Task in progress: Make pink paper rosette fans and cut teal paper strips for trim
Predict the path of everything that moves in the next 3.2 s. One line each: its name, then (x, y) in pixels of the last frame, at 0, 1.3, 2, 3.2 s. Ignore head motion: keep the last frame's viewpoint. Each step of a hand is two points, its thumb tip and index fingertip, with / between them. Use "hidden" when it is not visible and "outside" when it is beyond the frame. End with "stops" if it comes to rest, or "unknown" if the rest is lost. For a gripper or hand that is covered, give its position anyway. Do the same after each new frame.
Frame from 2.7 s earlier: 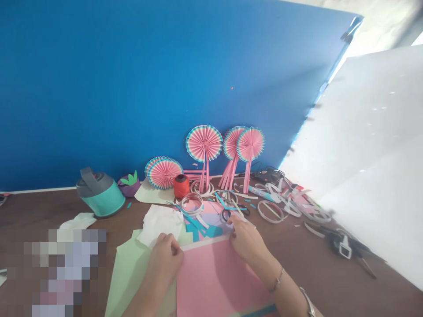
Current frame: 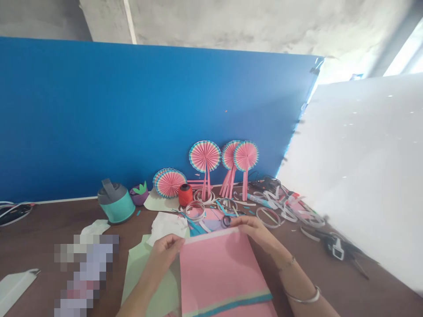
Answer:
pink paper sheet with teal trim: (220, 269) (216, 264) (231, 264) (230, 262)
left hand: (185, 238)/(180, 251) (189, 236)/(185, 250) (201, 247)/(199, 253) (202, 248)/(202, 255)
right hand: (234, 225)/(231, 228) (224, 228)/(220, 232) (204, 245)/(199, 251) (205, 246)/(200, 255)

